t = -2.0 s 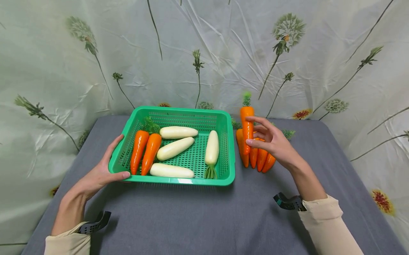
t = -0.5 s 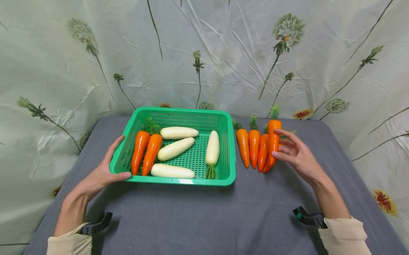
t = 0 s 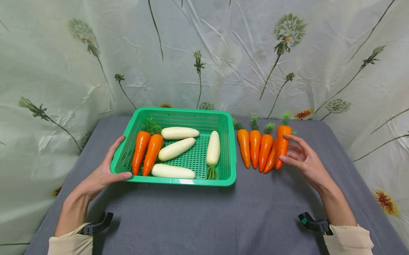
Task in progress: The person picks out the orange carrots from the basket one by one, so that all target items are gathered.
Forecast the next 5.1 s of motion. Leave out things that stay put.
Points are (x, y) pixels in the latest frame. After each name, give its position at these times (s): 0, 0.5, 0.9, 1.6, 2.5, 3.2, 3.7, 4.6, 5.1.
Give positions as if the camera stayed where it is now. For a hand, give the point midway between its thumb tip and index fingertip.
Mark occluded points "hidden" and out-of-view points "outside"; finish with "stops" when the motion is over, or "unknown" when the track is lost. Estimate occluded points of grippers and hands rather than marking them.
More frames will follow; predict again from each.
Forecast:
orange carrot: (282, 145) (288, 151) (292, 155) (288, 159) (283, 159) (291, 166) stops
right hand: (282, 147) (287, 154) (290, 159) (285, 159) (284, 158) (281, 152) (267, 146) (237, 137) (218, 137)

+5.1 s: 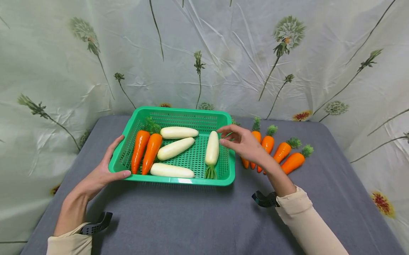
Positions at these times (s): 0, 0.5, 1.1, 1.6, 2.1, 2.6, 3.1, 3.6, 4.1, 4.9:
right hand: (217, 137) (204, 140) (184, 143) (171, 143) (162, 143) (158, 145) (151, 152) (143, 155) stops

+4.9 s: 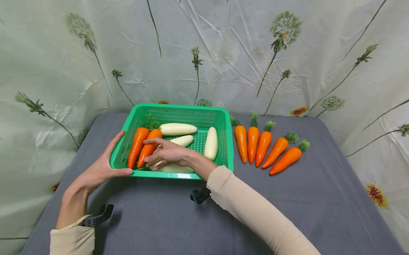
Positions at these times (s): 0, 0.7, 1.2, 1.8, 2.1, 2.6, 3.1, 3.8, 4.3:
orange carrot: (149, 147) (157, 138) (160, 137) (180, 125) (191, 123) (205, 124) (218, 125) (235, 125) (248, 129)
right hand: (140, 152) (150, 143) (156, 138) (174, 126) (185, 125) (200, 126) (213, 126) (231, 124) (246, 127)

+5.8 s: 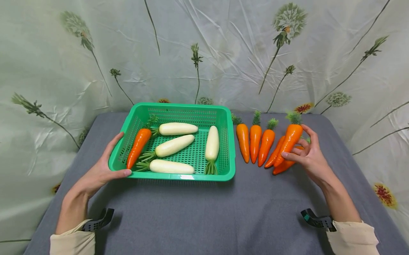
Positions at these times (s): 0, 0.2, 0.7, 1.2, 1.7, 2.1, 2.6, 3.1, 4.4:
orange carrot: (289, 143) (293, 145) (301, 154) (306, 160) (301, 162) (295, 165) (296, 161) stops
right hand: (293, 139) (296, 142) (305, 151) (311, 159) (305, 161) (302, 159) (303, 154) (305, 153) (288, 141)

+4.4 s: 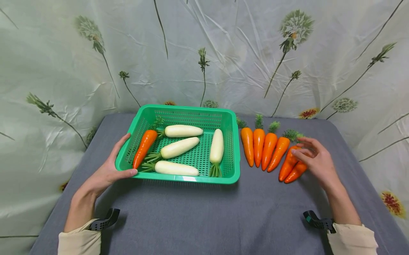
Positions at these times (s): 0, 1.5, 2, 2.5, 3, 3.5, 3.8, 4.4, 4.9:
right hand: (293, 145) (246, 132) (231, 125) (214, 119) (198, 116) (184, 118) (175, 122) (164, 127) (155, 132)

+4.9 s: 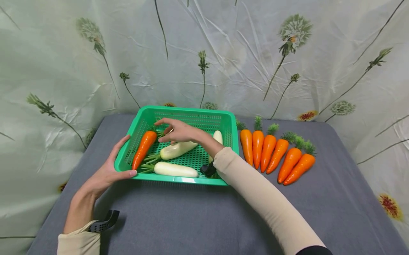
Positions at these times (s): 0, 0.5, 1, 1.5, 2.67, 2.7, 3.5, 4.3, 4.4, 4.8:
orange carrot: (144, 148) (144, 148) (144, 148) (143, 148) (171, 126) (172, 126) (196, 116) (223, 113) (227, 113) (240, 116)
right hand: (155, 133) (147, 138) (144, 138) (143, 137) (168, 111) (169, 111) (195, 99) (225, 97) (229, 97) (244, 100)

